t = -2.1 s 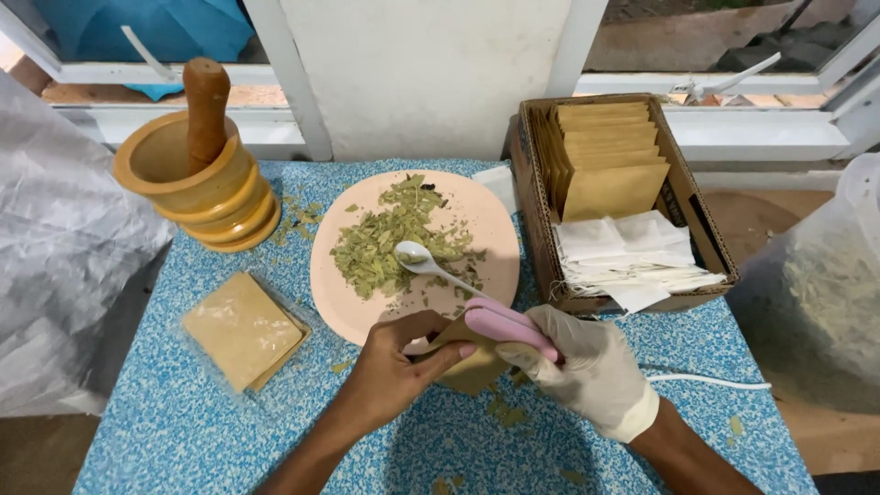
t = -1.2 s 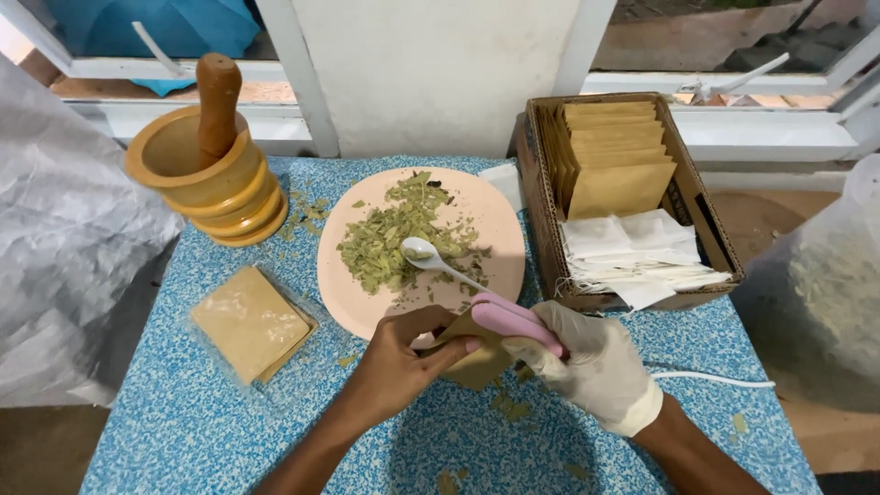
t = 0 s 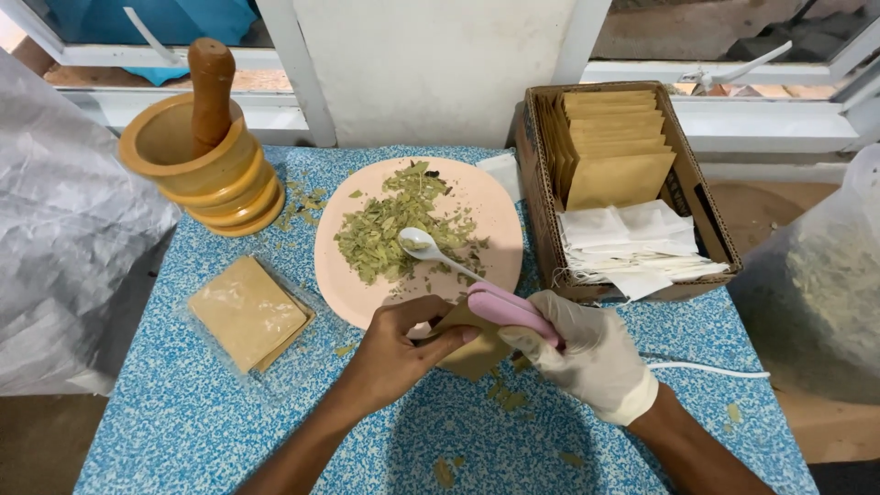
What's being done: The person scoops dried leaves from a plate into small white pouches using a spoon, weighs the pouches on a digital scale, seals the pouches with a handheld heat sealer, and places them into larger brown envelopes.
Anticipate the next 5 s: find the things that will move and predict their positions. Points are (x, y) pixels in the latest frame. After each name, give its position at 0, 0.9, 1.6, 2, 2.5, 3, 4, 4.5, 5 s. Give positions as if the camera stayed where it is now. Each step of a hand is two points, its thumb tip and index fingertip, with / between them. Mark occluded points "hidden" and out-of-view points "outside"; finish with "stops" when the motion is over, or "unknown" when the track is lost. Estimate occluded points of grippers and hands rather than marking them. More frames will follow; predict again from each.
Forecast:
pink handheld heat sealer: (529, 319) (531, 315) (530, 314) (530, 311) (584, 293) (709, 375) (705, 391) stops
brown paper envelope: (474, 345) (473, 348) (472, 346) (474, 347) (476, 316) (469, 315) (574, 272) (633, 182) (627, 171)
left hand: (471, 336)/(474, 313) (469, 327)/(469, 325) (470, 324)/(465, 323) (468, 321)/(459, 327) (454, 310)/(452, 303) (451, 306)/(451, 298) (566, 258)/(564, 256) (634, 169)/(617, 159) (592, 162)/(592, 147)
right hand: (510, 337)/(524, 329) (510, 337)/(515, 311) (493, 330)/(509, 332) (508, 328)/(521, 324) (556, 307)/(586, 252) (678, 394)/(719, 318) (604, 263)/(589, 180) (662, 164)/(651, 146) (677, 158)/(666, 147)

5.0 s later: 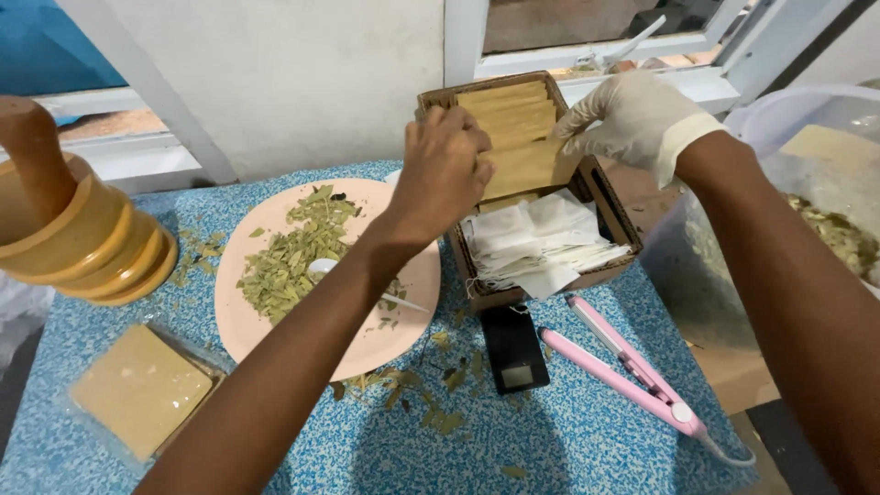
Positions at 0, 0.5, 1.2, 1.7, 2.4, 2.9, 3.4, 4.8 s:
small white pouch: hidden hidden hidden (519, 226) (476, 200) (358, 318) (358, 337) (368, 362)
left hand: (488, 165)/(486, 150) (484, 167)/(484, 174) (509, 156)/(522, 138) (513, 252)/(501, 244) (457, 212)/(454, 209) (342, 313)/(342, 305) (351, 333)/(352, 332) (379, 356)/(374, 354)
right hand: (567, 149)/(556, 140) (558, 166)/(554, 155) (563, 159)/(554, 136) (530, 230)/(532, 220) (470, 218)/(475, 215) (347, 327)/(356, 328) (356, 342)/(352, 333) (391, 365)/(365, 355)

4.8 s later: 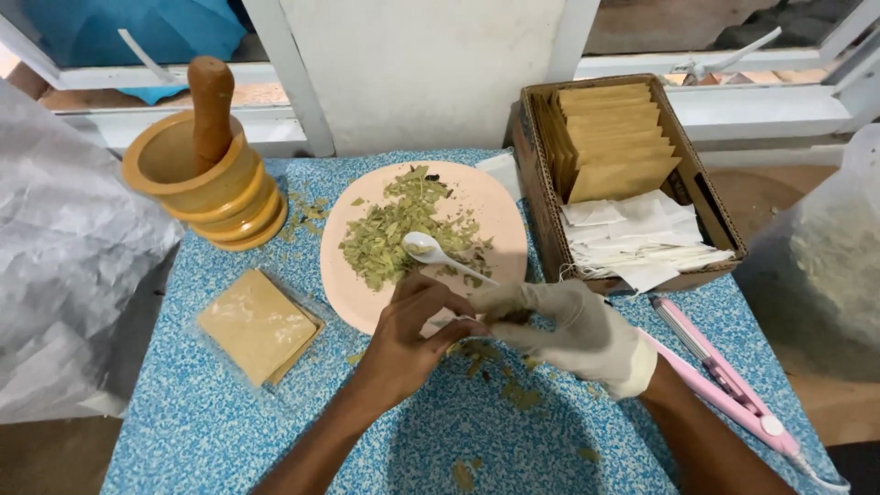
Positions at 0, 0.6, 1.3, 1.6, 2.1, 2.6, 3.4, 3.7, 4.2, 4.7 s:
small white pouch: (467, 322) (466, 299) (459, 306) (457, 308) (467, 300) (486, 276) (482, 275) (478, 277) (465, 273) (477, 276)
left hand: (474, 319)/(469, 317) (467, 303)/(449, 286) (470, 299)/(470, 295) (469, 298)/(461, 301) (461, 291)/(469, 282) (471, 300)/(462, 284) (472, 298)/(458, 285) (464, 292)/(456, 289) (466, 299)/(467, 289) (472, 301)/(466, 289)
right hand: (492, 326)/(470, 313) (480, 310)/(465, 262) (473, 313)/(465, 260) (460, 315)/(452, 250) (451, 339)/(447, 281) (457, 313)/(456, 298) (476, 304)/(468, 292) (478, 306)/(468, 294) (497, 303)/(486, 295) (487, 306)/(476, 280)

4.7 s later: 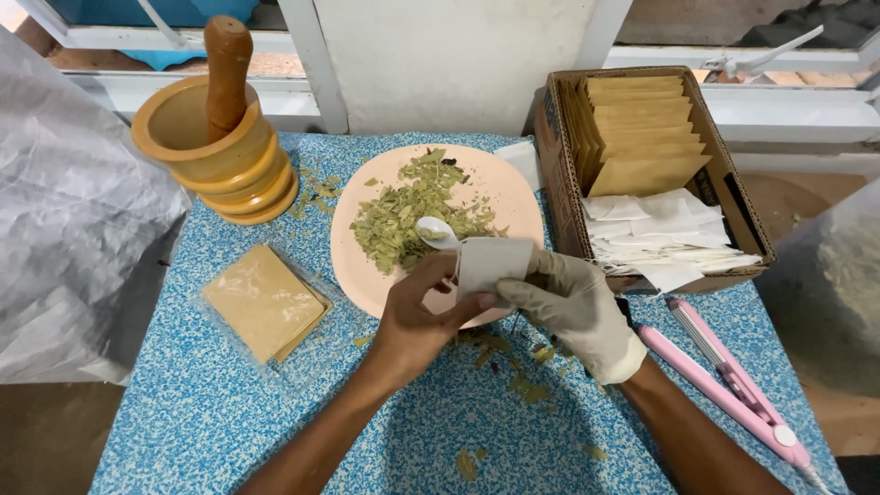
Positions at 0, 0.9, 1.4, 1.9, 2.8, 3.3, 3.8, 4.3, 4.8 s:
pink handheld heat sealer: (726, 382) (726, 382) (726, 382) (726, 382) (726, 382) (726, 382) (726, 382) (706, 376) (702, 394)
small white pouch: (494, 268) (498, 304) (498, 308) (512, 302) (503, 305) (505, 299) (512, 291) (504, 287) (504, 283)
left hand: (488, 294)/(481, 281) (488, 295)/(485, 278) (472, 281)/(480, 278) (477, 294)/(486, 286) (486, 300)/(488, 282) (492, 302)/(488, 293) (483, 295)/(483, 284) (475, 295)/(478, 279) (477, 290)/(479, 280)
right hand: (502, 300)/(492, 273) (510, 283)/(498, 276) (507, 297)/(492, 288) (526, 279)/(510, 277) (516, 300)/(487, 275) (503, 290)/(495, 267) (497, 300)/(501, 253) (665, 375)/(705, 307) (674, 415)/(709, 357)

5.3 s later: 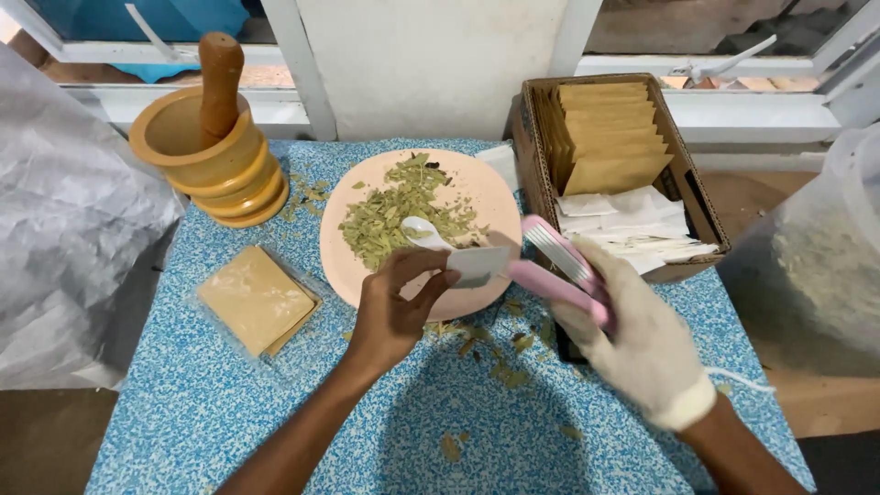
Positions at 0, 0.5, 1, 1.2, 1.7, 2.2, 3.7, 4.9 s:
pink handheld heat sealer: (580, 286) (513, 269) (527, 285) (524, 288) (520, 289) stops
small white pouch: (477, 265) (476, 256) (489, 283) (492, 285) (486, 283) (482, 297) (475, 304) (474, 311)
left hand: (453, 281)/(451, 256) (448, 277)/(450, 255) (458, 297)/(461, 277) (459, 298)/(462, 278) (457, 297)/(460, 276) (461, 297)/(462, 274) (457, 286)/(460, 284) (453, 294)/(456, 292)
right hand: (560, 310)/(568, 241) (490, 295)/(507, 213) (511, 312)/(516, 238) (501, 318)/(502, 240) (501, 318)/(517, 261) (498, 314)/(517, 263) (515, 307)/(519, 269) (510, 311)/(516, 269)

